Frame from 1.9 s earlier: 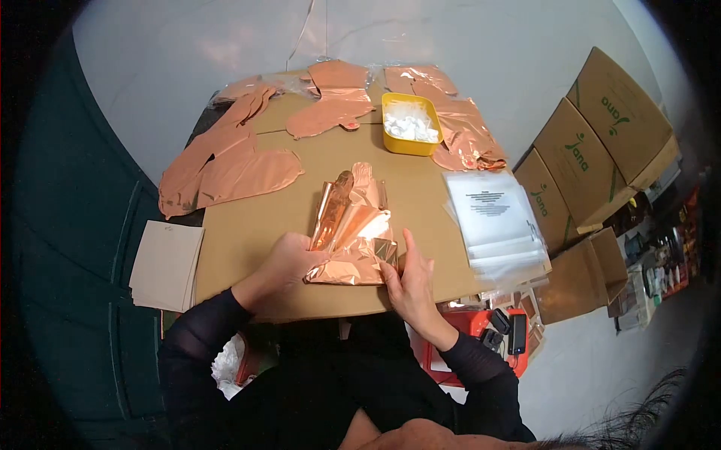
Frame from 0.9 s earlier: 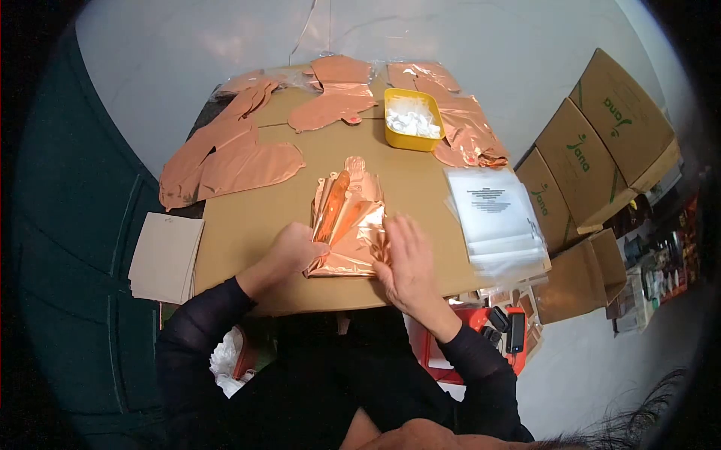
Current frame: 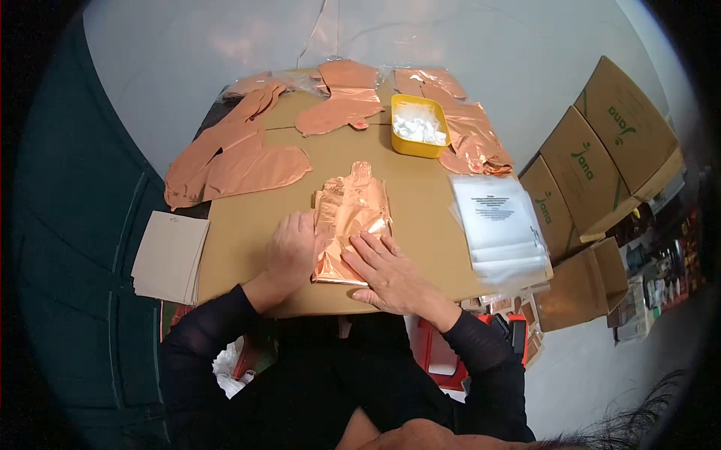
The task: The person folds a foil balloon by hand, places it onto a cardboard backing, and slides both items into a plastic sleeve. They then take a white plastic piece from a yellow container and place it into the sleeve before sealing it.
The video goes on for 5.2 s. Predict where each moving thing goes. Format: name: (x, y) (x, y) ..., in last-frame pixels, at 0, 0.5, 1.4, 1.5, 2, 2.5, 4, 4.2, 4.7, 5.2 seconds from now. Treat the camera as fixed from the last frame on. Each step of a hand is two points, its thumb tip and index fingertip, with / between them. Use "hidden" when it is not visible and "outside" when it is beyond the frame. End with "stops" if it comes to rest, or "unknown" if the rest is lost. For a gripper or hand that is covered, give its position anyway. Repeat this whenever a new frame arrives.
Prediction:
rose gold foil balloon: (353, 225) (357, 223) (392, 297) (391, 304) (375, 320) (366, 329) (360, 355) (360, 363) (358, 360) (360, 353)
left hand: (325, 240)/(311, 218) (347, 268)/(348, 225) (372, 349)/(381, 309) (370, 342)/(375, 312) (338, 328)/(334, 329) (328, 326)/(326, 332) (328, 331)/(338, 333) (326, 331)/(337, 329) stops
right hand: (353, 294)/(350, 251) (352, 294)/(360, 245) (410, 315)/(395, 317) (413, 320)/(397, 326) (400, 339)/(388, 345) (395, 345)/(381, 350) (386, 336)/(379, 334) (394, 341)/(385, 347) (389, 347)/(383, 354) (388, 336)/(381, 340)

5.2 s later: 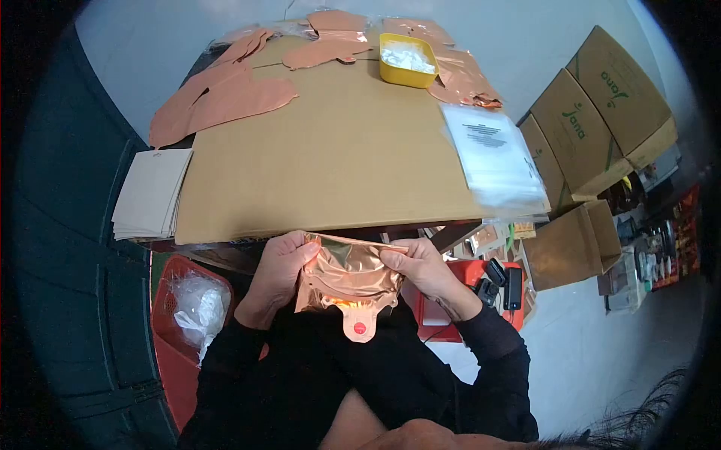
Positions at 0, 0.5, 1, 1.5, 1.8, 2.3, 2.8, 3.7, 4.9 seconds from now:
rose gold foil balloon: (350, 277) (354, 248) (343, 195) (354, 185) (361, 186) (356, 182) (354, 195) (413, 178) (423, 172)
left hand: (312, 246)/(321, 250) (324, 240)/(332, 232) (313, 193)/(317, 186) (331, 186)/(336, 173) (338, 192)/(345, 171) (334, 186)/(338, 180) (312, 160)/(320, 174) (338, 104)/(331, 115) (155, 155)/(158, 150)
right hand: (382, 253)/(373, 261) (387, 229)/(377, 217) (414, 224)/(413, 189) (373, 226)/(371, 219) (378, 204)/(385, 186) (370, 218)/(361, 188) (370, 221)/(362, 196) (438, 182)/(429, 186) (445, 175)/(438, 175)

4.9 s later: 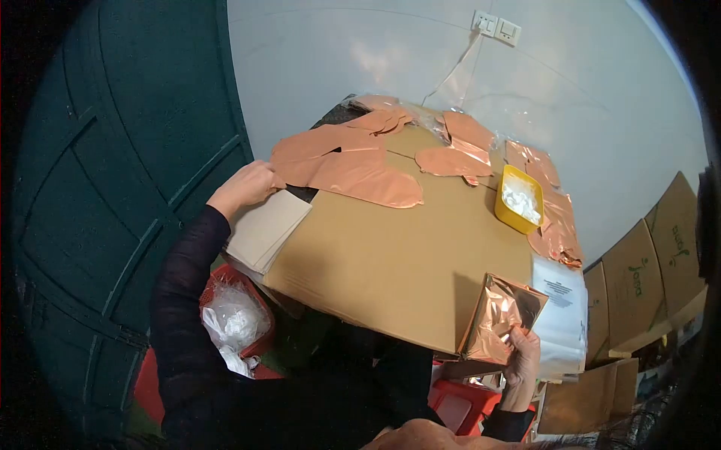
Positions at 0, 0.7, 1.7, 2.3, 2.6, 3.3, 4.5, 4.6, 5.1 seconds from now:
rose gold foil balloon: (500, 321) (500, 320) (493, 326) (495, 326) (492, 327) (505, 328) (448, 286) stops
cardboard backing card: (268, 228) (273, 222) (430, 287) stops
left hand: (275, 188)/(279, 186) (274, 179)/(270, 179) (455, 233)/(451, 229) (524, 193)/(525, 195) (527, 196)/(525, 192) (505, 217)/(498, 214) (427, 314)/(446, 250) (426, 314)/(443, 251) (424, 316)/(439, 256)
right hand: (516, 330)/(510, 327) (514, 330)/(509, 331) (510, 330)/(503, 330) (512, 335)/(504, 341) (509, 336)/(502, 344) (519, 337)/(511, 334) (442, 271)/(445, 272) (443, 270)/(449, 271) (461, 287)/(474, 259)

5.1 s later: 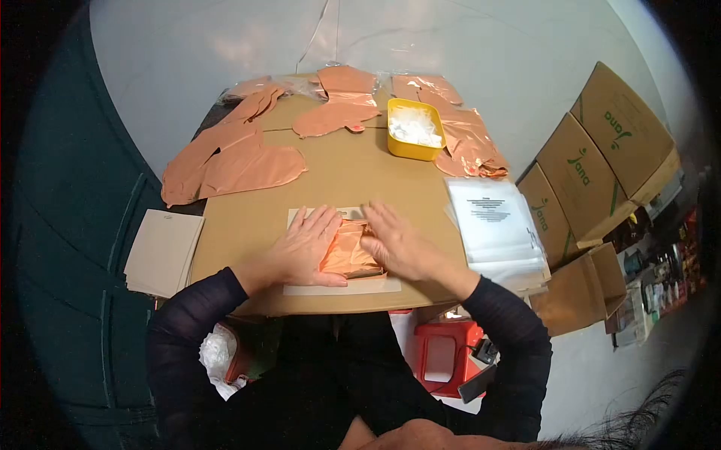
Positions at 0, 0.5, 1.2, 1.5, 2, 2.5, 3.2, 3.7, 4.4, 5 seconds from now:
rose gold foil balloon: (351, 247) (345, 249) (356, 257) (397, 305) (395, 310) (397, 309) (594, 307) (581, 298) (578, 300) (471, 290)
cardboard backing card: (342, 251) (342, 251) (349, 258) (386, 305) (388, 308) (398, 307) (592, 299) (577, 291) (574, 292) (472, 285)
clear plastic sleeve: (492, 219) (492, 219) (492, 219) (492, 219) (492, 219) (492, 219) (492, 219) (495, 226) (473, 218) (340, 243)
left hand: (342, 283)/(335, 217) (341, 285)/(333, 221) (347, 293)/(337, 229) (390, 343)/(373, 277) (387, 353)/(371, 283) (356, 254)/(355, 244) (495, 243)/(497, 219) (493, 238)/(497, 225) (488, 216)/(487, 214) (358, 269)/(353, 266)
right hand: (363, 242)/(371, 208) (353, 276)/(360, 227) (384, 336)/(373, 348) (406, 333)/(390, 320) (421, 317)/(399, 311) (430, 321)/(411, 307) (592, 343)/(595, 318) (581, 330)/(581, 307) (577, 333)/(578, 307) (499, 311)/(486, 293)

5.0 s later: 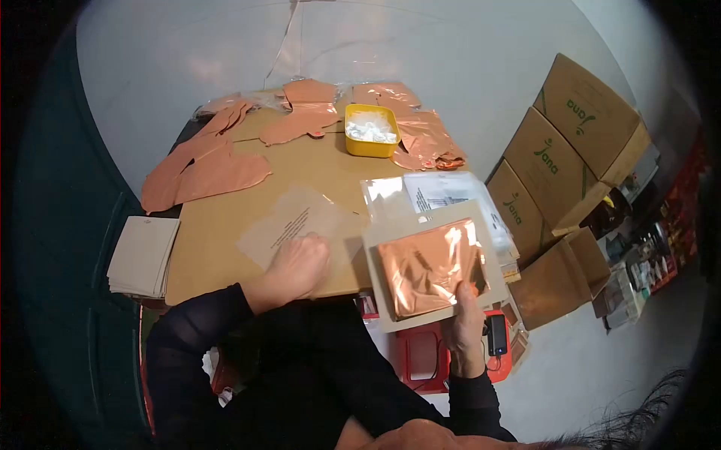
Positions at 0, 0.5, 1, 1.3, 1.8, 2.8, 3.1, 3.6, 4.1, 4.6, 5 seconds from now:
rose gold foil balloon: (431, 268) (375, 296) (369, 299) (372, 299) (369, 299) (350, 301) (347, 302) (345, 301) (334, 302) (306, 305) (309, 345)
cardboard backing card: (433, 264) (375, 296) (371, 298) (371, 298) (369, 298) (350, 300) (346, 300) (344, 299) (334, 297) (306, 298) (310, 338)
clear plastic sleeve: (302, 234) (298, 241) (298, 244) (298, 244) (301, 246) (295, 246) (303, 247) (306, 249) (308, 247) (280, 241) (299, 280)
left hand: (319, 256)/(315, 254) (324, 260)/(317, 260) (327, 267)/(321, 266) (328, 267)/(321, 267) (328, 270)/(321, 269) (314, 289)/(309, 282) (311, 293)/(309, 286) (295, 303)/(298, 296) (272, 288)/(265, 284) (251, 291)/(258, 279) (264, 316)/(271, 311)
right hand: (462, 285)/(448, 271) (407, 292)/(394, 288) (403, 291)/(388, 291) (407, 291)/(389, 295) (404, 288)/(387, 293) (380, 292)/(362, 296) (374, 295)/(356, 298) (376, 297)/(357, 297) (368, 304)/(348, 300) (351, 317)/(342, 302) (364, 357)/(369, 368)

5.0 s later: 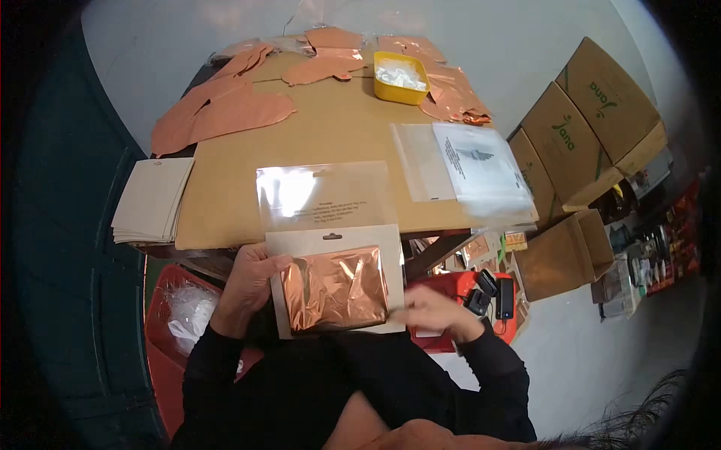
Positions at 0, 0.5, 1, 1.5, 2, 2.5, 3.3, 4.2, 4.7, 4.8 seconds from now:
rose gold foil balloon: (335, 289) (339, 300) (342, 305) (341, 288) (338, 228) (341, 231) (343, 235) (337, 221) (333, 217) (333, 216)
cardboard backing card: (336, 281) (339, 290) (344, 291) (341, 277) (338, 221) (341, 225) (342, 227) (336, 213) (329, 208) (329, 207)
clear plastic sleeve: (328, 217) (339, 223) (345, 246) (340, 264) (336, 215) (339, 218) (341, 220) (334, 207) (327, 203) (326, 201)
left hand: (287, 257)/(295, 251) (289, 265)/(302, 261) (288, 283)/(313, 289) (291, 289)/(310, 300) (284, 227)/(311, 242) (285, 234)/(314, 248) (289, 238)/(315, 250) (345, 270)/(345, 232) (342, 259)/(343, 217) (342, 258)/(342, 215)
right hand: (391, 303)/(392, 317) (380, 246)/(370, 236) (387, 268)/(373, 266) (378, 278)/(373, 280) (389, 260)/(366, 261) (392, 254)/(360, 255) (412, 246)/(380, 247) (346, 258)/(337, 263) (346, 253)/(339, 260) (344, 252)/(338, 260)

